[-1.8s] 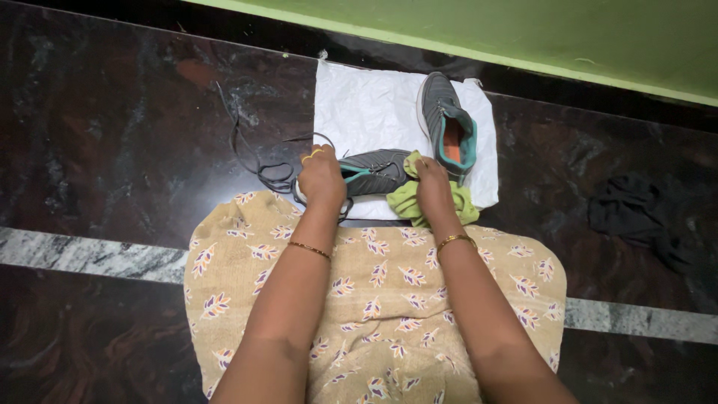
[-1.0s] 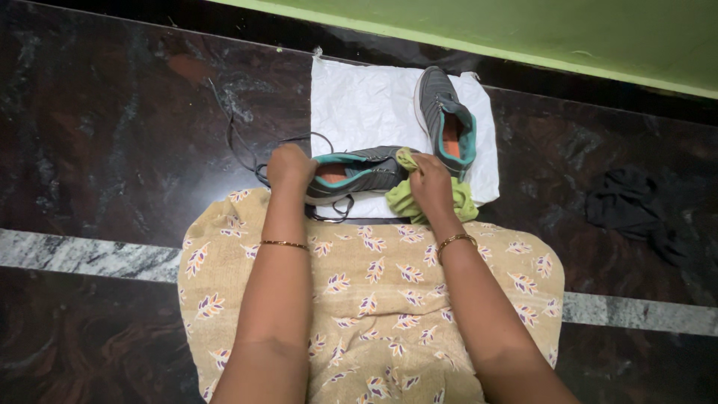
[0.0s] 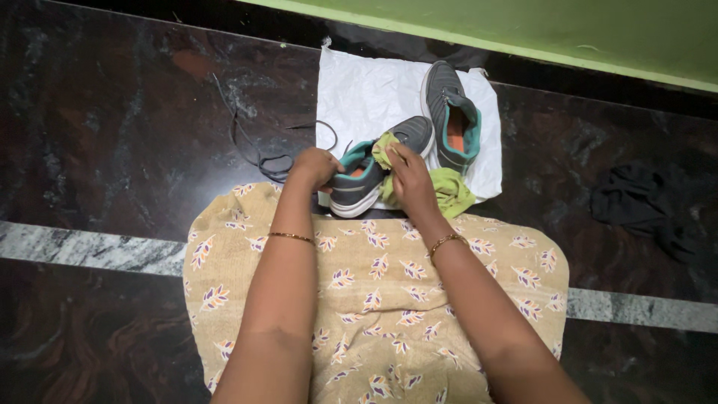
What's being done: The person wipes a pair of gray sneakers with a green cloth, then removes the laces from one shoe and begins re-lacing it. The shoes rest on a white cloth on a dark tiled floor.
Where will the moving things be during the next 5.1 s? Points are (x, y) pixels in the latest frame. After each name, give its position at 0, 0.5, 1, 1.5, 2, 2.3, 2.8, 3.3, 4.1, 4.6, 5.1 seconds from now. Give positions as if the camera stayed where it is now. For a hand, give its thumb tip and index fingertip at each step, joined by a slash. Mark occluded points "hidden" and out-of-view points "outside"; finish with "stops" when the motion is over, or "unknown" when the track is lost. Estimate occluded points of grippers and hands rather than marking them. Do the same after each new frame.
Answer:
gray sneaker with teal lining: (379, 164) (381, 166) (377, 162) (390, 152) (392, 145) (400, 143) (407, 138) (400, 136) (394, 142) (389, 134) (389, 131)
green cloth: (435, 189) (435, 188) (424, 178) (423, 191) (403, 192) (393, 190) (381, 179) (383, 191) (396, 186) (373, 187) (368, 195)
left hand: (335, 169)/(341, 172) (342, 193)/(338, 185) (362, 137)/(360, 141) (370, 137)/(374, 143) (385, 144)/(391, 149) (381, 144)/(386, 147) (370, 136)/(379, 138) (366, 130)/(371, 134) (370, 127)/(380, 131) (361, 126)/(365, 131) (369, 141)/(382, 141)
right hand: (395, 176)/(385, 152) (394, 179)/(381, 154) (440, 165)/(427, 139) (442, 174)/(435, 149) (429, 161)/(417, 134) (413, 189)/(400, 166) (389, 188)/(376, 156) (400, 196)/(387, 177) (423, 164)/(408, 140) (390, 170)/(373, 141) (387, 178)/(371, 152)

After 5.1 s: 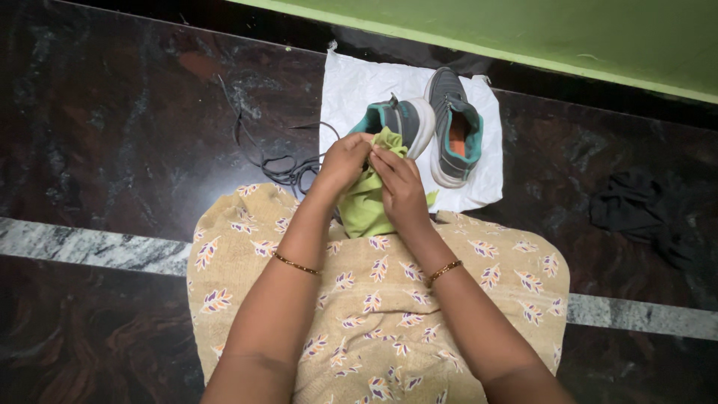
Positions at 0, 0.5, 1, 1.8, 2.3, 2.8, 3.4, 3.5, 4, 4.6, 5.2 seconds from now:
gray sneaker with teal lining: (389, 132) (388, 131) (390, 139) (389, 152) stops
green cloth: (368, 196) (369, 195) (376, 198) (391, 200) (400, 198) (398, 194) (391, 196) (389, 197) (391, 192) (381, 200) (387, 202)
left hand: (369, 142)/(382, 143) (362, 158)/(366, 146) (374, 159)/(378, 147) (392, 171)/(391, 163) (390, 164)/(384, 162) (371, 147)/(368, 150) (377, 153)/(373, 157) (377, 154)/(374, 157) (377, 155)/(375, 158) (372, 159)/(376, 152) (379, 163)/(375, 163)
right hand: (386, 179)/(371, 153) (386, 180)/(370, 155) (393, 177)/(381, 156) (402, 187)/(402, 168) (435, 172)/(440, 165) (449, 162)/(450, 144) (424, 170)/(413, 145) (416, 171)/(404, 149) (424, 164)/(417, 145) (390, 178)/(387, 165) (397, 176)/(403, 170)

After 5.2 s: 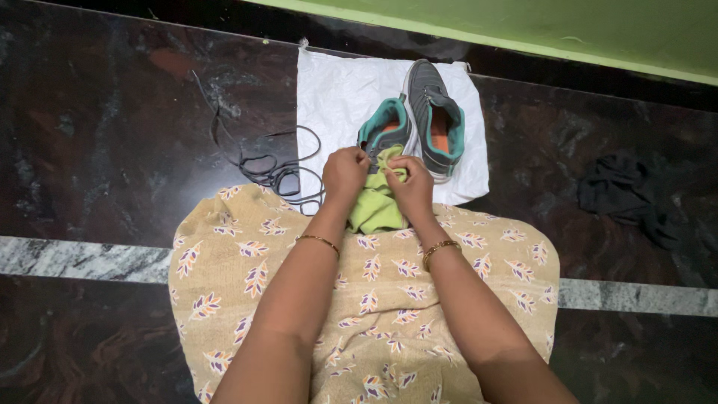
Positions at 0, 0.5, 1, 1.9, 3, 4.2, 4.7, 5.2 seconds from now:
gray sneaker with teal lining: (376, 148) (377, 149) (378, 149) (374, 147) (376, 143) (348, 123) (353, 126) (358, 131)
green cloth: (378, 198) (380, 196) (377, 195) (377, 200) (363, 205) (374, 215) (428, 192) (468, 188)
left hand: (368, 159)/(364, 159) (359, 162)/(364, 158) (364, 171)/(371, 164) (347, 160)/(351, 151) (350, 167)/(352, 156) (347, 146)/(348, 124) (360, 154)/(359, 132) (364, 157)/(361, 138)
right hand: (386, 171)/(393, 165) (403, 166)/(407, 151) (398, 166)/(401, 150) (400, 173)/(397, 170) (378, 190)/(373, 188) (377, 221)/(378, 209) (448, 169)/(438, 168) (392, 205)/(387, 192)

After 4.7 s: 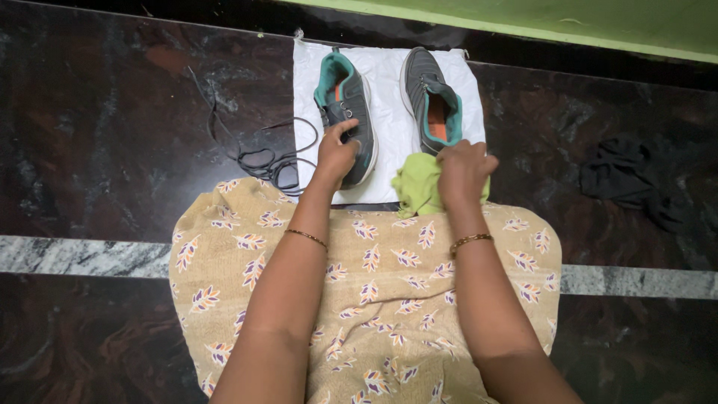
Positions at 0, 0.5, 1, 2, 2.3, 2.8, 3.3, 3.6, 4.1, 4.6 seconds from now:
gray sneaker with teal lining: (348, 118) (353, 122) (358, 127) (358, 127) (358, 127) (360, 127) (359, 128) (361, 134) stops
green cloth: (424, 184) (469, 179) stops
dark shoelace: (280, 171) (280, 171) (285, 169) (313, 167) (369, 169) (400, 186) (397, 186) (396, 187) (396, 195) (390, 180)
left hand: (356, 146)/(355, 123) (360, 149)/(357, 130) (310, 134)/(314, 128) (327, 143)/(317, 142) (370, 173)/(357, 174) (367, 168)/(363, 153) (369, 167)/(363, 146) (368, 166)/(365, 155) (351, 160)/(351, 159) (344, 167)/(341, 160)
right hand: (446, 159)/(436, 159) (390, 197)/(386, 184) (397, 177)/(403, 177) (384, 178)/(384, 175) (388, 158)/(374, 155) (405, 155)/(398, 145) (396, 158)/(391, 155) (395, 159)/(389, 158) (391, 161)/(389, 155) (386, 165)/(388, 162)

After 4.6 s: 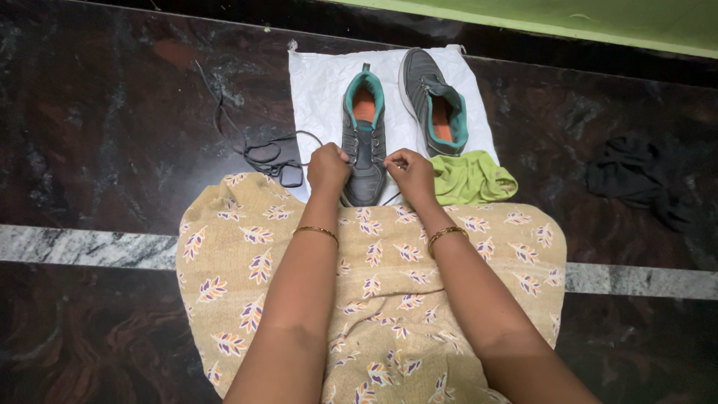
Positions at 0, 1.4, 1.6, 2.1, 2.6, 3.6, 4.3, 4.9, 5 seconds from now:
dark shoelace: (392, 180) (383, 166) (384, 166) (381, 166) (381, 165) (367, 161) stops
left hand: (346, 167)/(343, 159) (369, 169)/(370, 160) (369, 168)/(371, 162) (368, 168)/(371, 159) (369, 160)/(367, 163) (311, 132)/(314, 131) (355, 154)/(354, 151) (351, 146)/(348, 149) (341, 140)/(339, 143)

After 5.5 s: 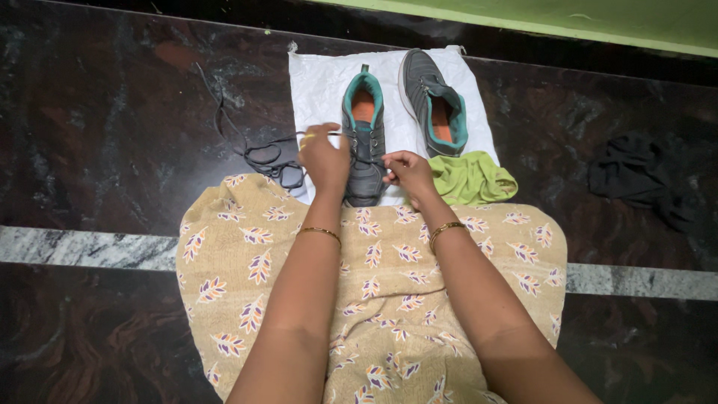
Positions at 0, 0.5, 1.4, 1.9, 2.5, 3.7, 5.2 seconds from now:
dark shoelace: (369, 164) (368, 162) (366, 160) (370, 162) (362, 154) (358, 151) (390, 138)
left hand: (341, 138)/(336, 130) (350, 150)/(345, 149) (342, 141)/(341, 134) (359, 145)/(354, 146) (323, 125)/(323, 126) (313, 113)/(316, 112) (392, 160)/(384, 154)
right hand: (387, 162)/(384, 159) (384, 166)/(380, 159) (383, 163)/(381, 161) (381, 165)/(377, 159) (390, 160)/(384, 156) (400, 148)/(398, 142) (391, 154)/(385, 135)

